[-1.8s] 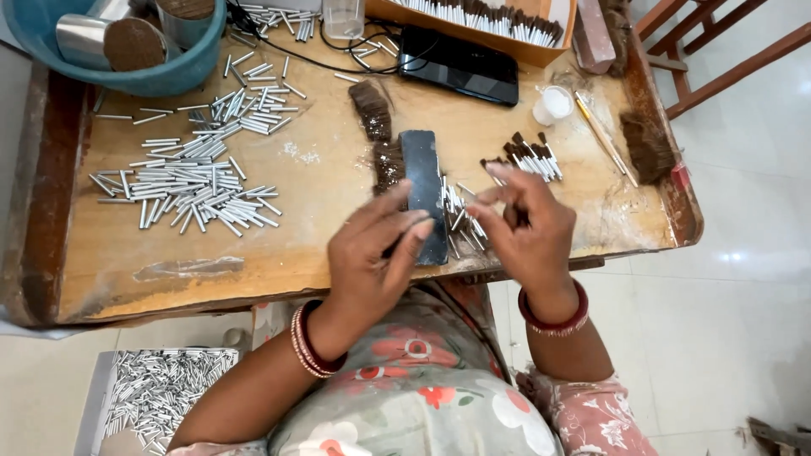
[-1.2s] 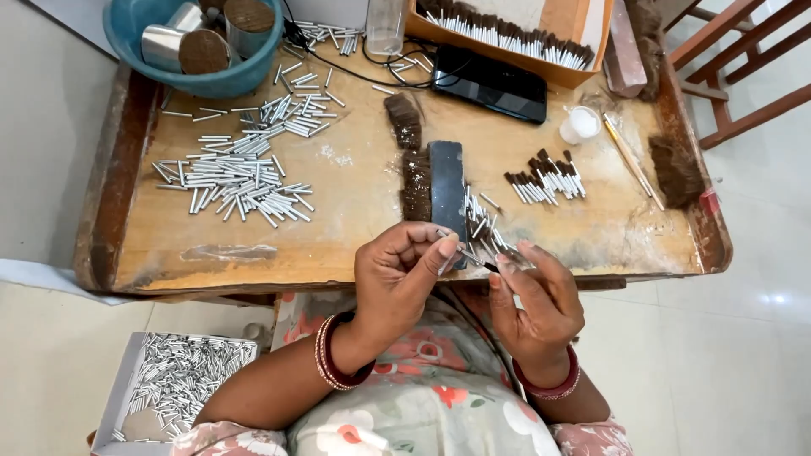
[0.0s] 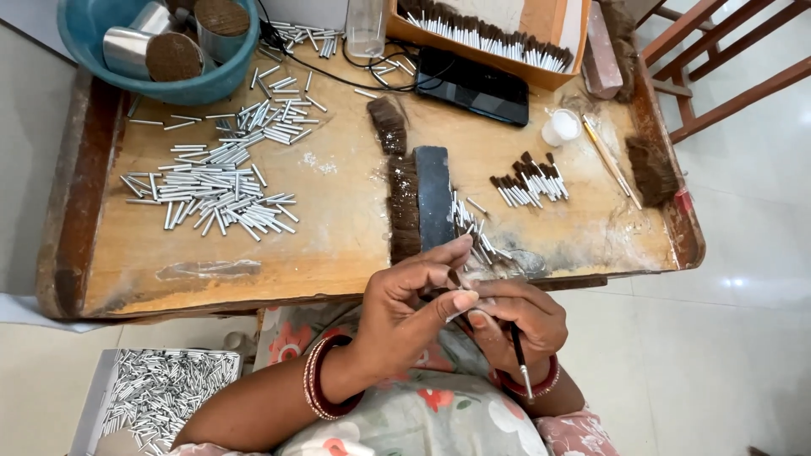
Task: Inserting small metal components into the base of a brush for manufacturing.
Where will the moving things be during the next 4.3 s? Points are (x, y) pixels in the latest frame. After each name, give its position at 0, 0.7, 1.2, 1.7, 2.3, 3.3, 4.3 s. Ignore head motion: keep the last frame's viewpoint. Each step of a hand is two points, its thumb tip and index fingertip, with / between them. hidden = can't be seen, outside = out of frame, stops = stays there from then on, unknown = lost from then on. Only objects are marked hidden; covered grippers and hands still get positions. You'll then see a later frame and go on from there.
thin black tool with metal tip: (518, 351) (495, 195) (482, 272) (470, 271) (529, 332) (520, 253) (473, 269)
metal ferrule with brown bristles: (459, 285) (486, 234) (505, 199) stops
metal ferrule with brown bristles: hidden hidden (425, 241) (436, 253) (466, 297) hidden hidden
left hand: (465, 298)/(466, 291) (418, 226)/(413, 206) (422, 243)/(427, 240) (436, 255)/(434, 261) (452, 283)/(456, 285) (407, 228)/(401, 213) (428, 251)/(429, 246)
right hand: (473, 311)/(483, 298) (493, 211)/(496, 203) (484, 275)/(483, 251) (474, 270)/(479, 258) (477, 307)/(483, 297) (507, 258)/(511, 252) (484, 269)/(490, 258)

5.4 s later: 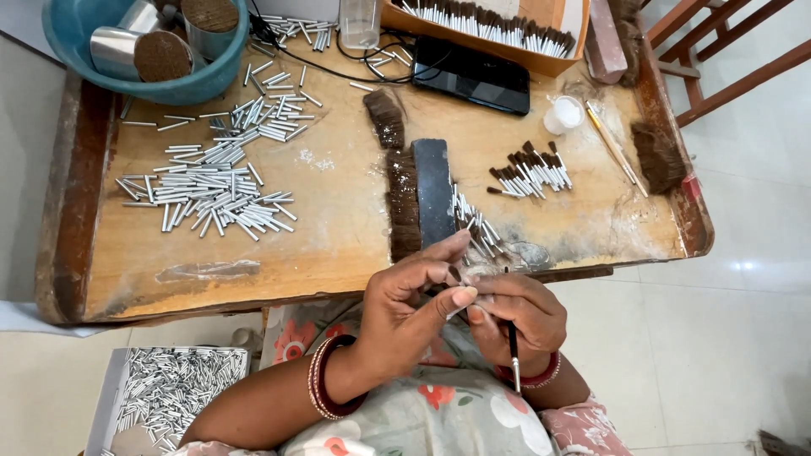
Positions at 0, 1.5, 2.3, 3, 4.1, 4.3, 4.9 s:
thin black tool with metal tip: (513, 345) (512, 321) (469, 274) (456, 267) (520, 334) (504, 347) (538, 220)
metal ferrule with brown bristles: (460, 281) (505, 199) stops
metal ferrule with brown bristles: hidden (461, 263) (417, 245) (423, 251) (457, 297) (452, 286) hidden
left hand: (464, 295)/(461, 292) (458, 264)/(468, 263) (414, 249)/(417, 245) (423, 251)/(425, 262) (434, 285)/(441, 277) (454, 292)/(459, 286) (401, 224)/(395, 201)
right hand: (474, 302)/(484, 294) (480, 268)/(479, 275) (472, 276)/(479, 261) (460, 270)/(465, 264) (464, 307)/(474, 297) (461, 307)/(468, 305) (517, 214)/(525, 206)

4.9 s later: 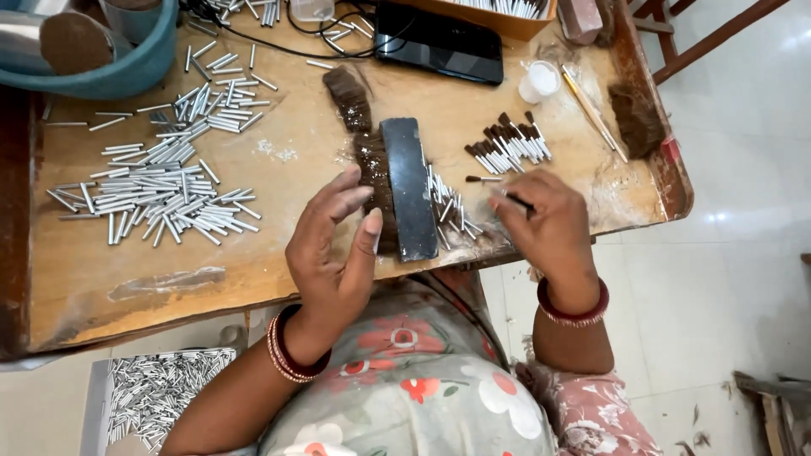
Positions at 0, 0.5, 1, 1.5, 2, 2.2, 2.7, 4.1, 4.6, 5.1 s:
thin black tool with metal tip: (517, 200) (505, 250) (495, 297) (443, 262) (433, 258) (431, 255) (501, 315) (495, 213) (498, 290) (450, 258)
metal ferrule with brown bristles: hidden (463, 232) (439, 250) (393, 239) (396, 242) (395, 242) (433, 281) hidden hidden hidden
metal ferrule with brown bristles: hidden hidden hidden hidden hidden hidden hidden hidden (447, 249) (395, 233)
left hand: (374, 216)/(365, 192) (441, 254)/(447, 240) (437, 256)/(447, 255) (390, 243)/(390, 240) (397, 245)/(403, 249) (391, 247)/(394, 242) (414, 272)/(421, 271) (379, 213)/(371, 193) (441, 251)/(451, 240) (390, 237)/(394, 231)
right hand: (496, 196)/(503, 187) (479, 238)/(491, 234) (449, 263)/(452, 263) (447, 265)/(451, 249) (439, 262)/(443, 255) (435, 259)/(442, 249) (447, 292)/(454, 279) (487, 217)/(492, 210) (456, 268)/(463, 263) (456, 261)/(457, 245)

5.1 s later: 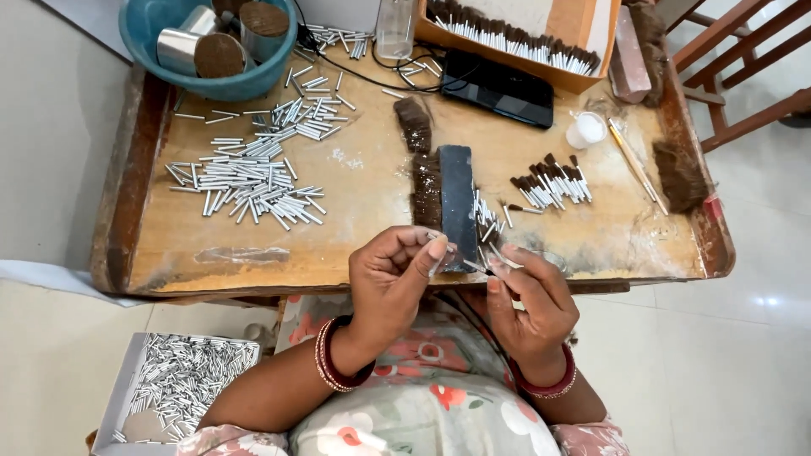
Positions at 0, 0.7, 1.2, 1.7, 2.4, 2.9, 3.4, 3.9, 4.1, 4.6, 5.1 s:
thin black tool with metal tip: (488, 272) (512, 306) (535, 326) (536, 278) (543, 219) (534, 290) (516, 302) (517, 318) (524, 327) (489, 275) (472, 265)
metal ferrule with brown bristles: (440, 243) (480, 282) (478, 290) (507, 262) hidden hidden hidden hidden hidden hidden hidden
metal ferrule with brown bristles: hidden hidden hidden hidden hidden (485, 261) (470, 269) (478, 268) (473, 276) (429, 238) (442, 250)
left hand: (435, 246)/(438, 242) (470, 282)/(475, 273) (459, 276)/(468, 273) (463, 262)/(458, 239) (446, 235)/(442, 218) (476, 271)/(476, 259) (461, 266)/(469, 262) (467, 270)/(468, 256) (467, 279)/(473, 278) (424, 243)/(426, 234) (442, 255)/(443, 255)
right hand: (493, 276)/(496, 261) (485, 291)/(494, 273) (486, 303)/(496, 294) (509, 257)/(513, 254) (530, 217)/(534, 213) (498, 270)/(512, 261) (476, 281)/(483, 264) (479, 274)/(495, 271) (478, 290)/(487, 288) (489, 274)/(493, 255) (476, 269)/(486, 266)

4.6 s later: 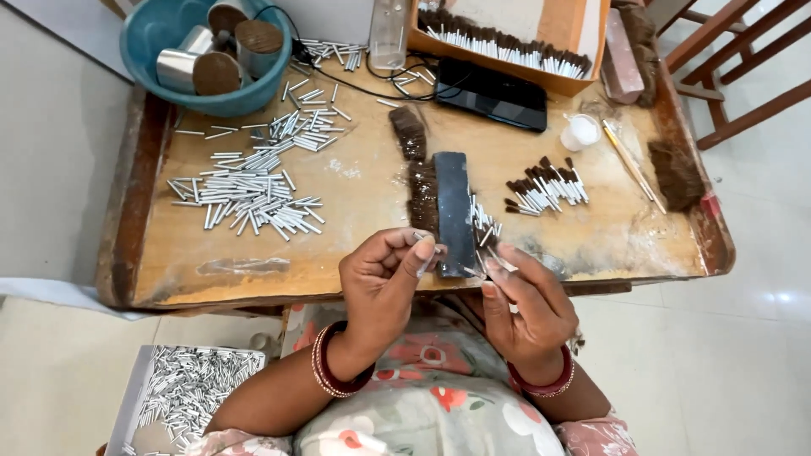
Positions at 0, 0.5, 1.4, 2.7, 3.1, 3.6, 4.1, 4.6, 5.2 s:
thin black tool with metal tip: (487, 279) (470, 269) (535, 337) (539, 245) (537, 239) (543, 223) (492, 274) (524, 321) (551, 341)
metal ferrule with brown bristles: (427, 243) (440, 254) (472, 297) hidden hidden hidden hidden hidden hidden
metal ferrule with brown bristles: hidden hidden hidden hidden hidden (465, 238) (456, 253) (479, 282) (484, 303)
left hand: (422, 248)/(424, 239) (440, 259)/(442, 260) (453, 291)/(462, 285) (431, 235)/(427, 214) (440, 235)/(439, 219) (466, 250)/(466, 242) (449, 255)/(450, 250) (467, 281)/(462, 276) (465, 289)/(473, 287)
right hand: (487, 278)/(491, 259) (474, 273)/(484, 269) (484, 309)/(490, 296) (524, 241)/(523, 226) (528, 243)/(530, 231) (555, 229)/(544, 208) (501, 280)/(510, 273) (486, 306)/(497, 287) (496, 316)/(502, 305)

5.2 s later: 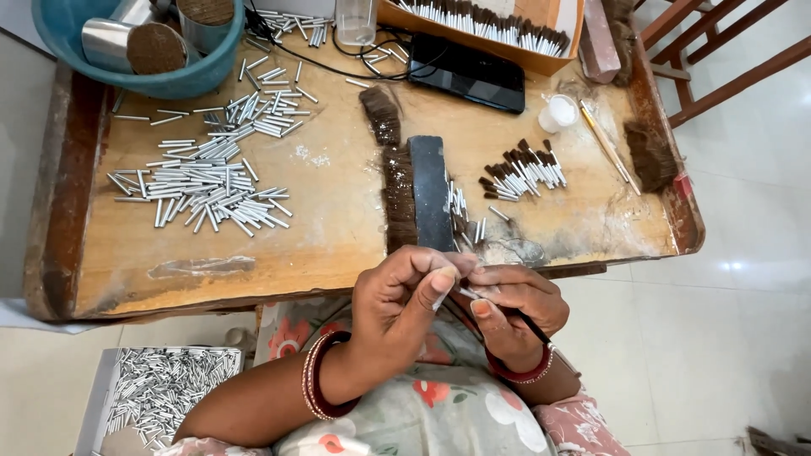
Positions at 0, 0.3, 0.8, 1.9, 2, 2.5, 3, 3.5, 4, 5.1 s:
thin black tool with metal tip: (532, 327) (514, 342) (529, 220) (471, 268) (462, 260) (456, 265) (522, 334) (515, 351) (515, 226) (511, 295)
metal ferrule with brown bristles: (465, 291) (458, 276) hidden hidden hidden hidden hidden hidden hidden hidden
metal ferrule with brown bristles: hidden hidden hidden (412, 232) (414, 235) (422, 248) (459, 292) (449, 275) hidden hidden
left hand: (445, 278)/(453, 276) (462, 290)/(460, 289) (411, 231)/(402, 211) (408, 235)/(411, 230) (404, 239)/(408, 232) (413, 246)/(414, 242) (443, 284)/(445, 281) (455, 290)/(458, 291) (404, 229)/(395, 207) (462, 246)/(471, 237)
right hand: (476, 303)/(483, 292) (465, 303)/(473, 295) (513, 211)/(520, 203) (474, 275)/(469, 249) (470, 265)/(476, 252) (463, 265)/(470, 257) (468, 301)/(474, 288) (465, 313)/(477, 309) (511, 217)/(511, 203) (470, 262)/(479, 258)

